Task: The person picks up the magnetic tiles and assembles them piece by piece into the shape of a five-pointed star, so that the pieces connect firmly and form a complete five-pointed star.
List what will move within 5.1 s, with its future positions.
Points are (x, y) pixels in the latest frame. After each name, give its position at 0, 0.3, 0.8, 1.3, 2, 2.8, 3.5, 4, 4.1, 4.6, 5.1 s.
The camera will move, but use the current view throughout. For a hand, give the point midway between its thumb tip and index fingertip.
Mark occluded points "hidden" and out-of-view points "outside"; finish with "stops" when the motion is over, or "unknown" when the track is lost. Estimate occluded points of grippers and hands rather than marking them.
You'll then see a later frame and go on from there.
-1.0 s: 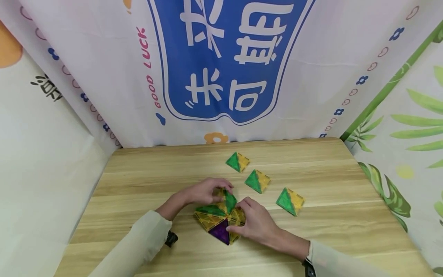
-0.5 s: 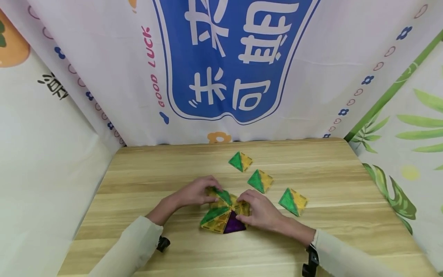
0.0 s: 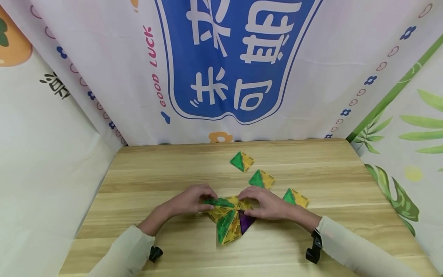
green and yellow tile pair: (242, 162) (242, 162) (242, 161) (242, 162) (238, 165) (233, 178) (234, 190) (233, 192) (233, 193) (233, 194) (231, 197)
left hand: (211, 205) (213, 187) (221, 162) (227, 159) (225, 165) (220, 175) (219, 187) (220, 191) (221, 192) (226, 186) (226, 194)
right hand: (234, 205) (238, 188) (242, 163) (240, 162) (234, 168) (234, 177) (235, 188) (234, 191) (234, 192) (235, 202) (229, 205)

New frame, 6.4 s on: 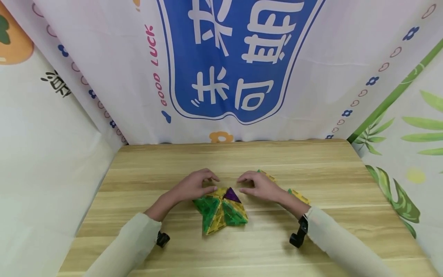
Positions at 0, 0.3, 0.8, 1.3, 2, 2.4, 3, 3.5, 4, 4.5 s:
green and yellow tile pair: (266, 175) (261, 181) (261, 181) (257, 181) (255, 182) (249, 184) (228, 181) (219, 183) stops
left hand: (212, 185) (229, 177) (239, 178) (241, 178) (241, 178) (238, 178) (217, 173) (208, 176) (206, 182) (210, 175)
right hand: (232, 186) (251, 181) (258, 180) (253, 180) (249, 183) (246, 182) (226, 177) (218, 179) (218, 182) (224, 198)

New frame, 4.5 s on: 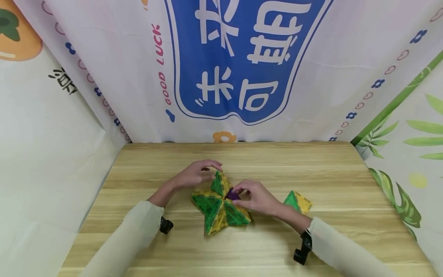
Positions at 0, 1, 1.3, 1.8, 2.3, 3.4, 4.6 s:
green and yellow tile pair: (221, 185) (212, 188) stops
green and yellow tile pair: (298, 202) (298, 202) (298, 202) (298, 202) (300, 205) (299, 207) (300, 211)
left hand: (212, 174) (210, 188) (210, 186) (232, 181) (265, 189) (285, 203) (280, 207)
right hand: (227, 198) (238, 193) (238, 187) (256, 187) (285, 192) (293, 204) (290, 209)

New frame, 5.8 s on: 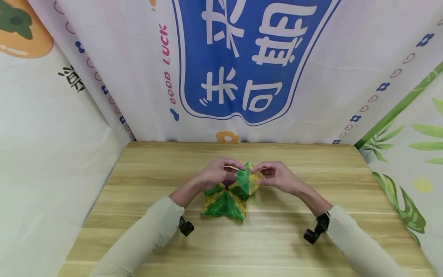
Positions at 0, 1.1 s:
green and yellow tile pair: (249, 178) (228, 174)
left hand: (236, 173) (216, 167)
right hand: (248, 178) (226, 172)

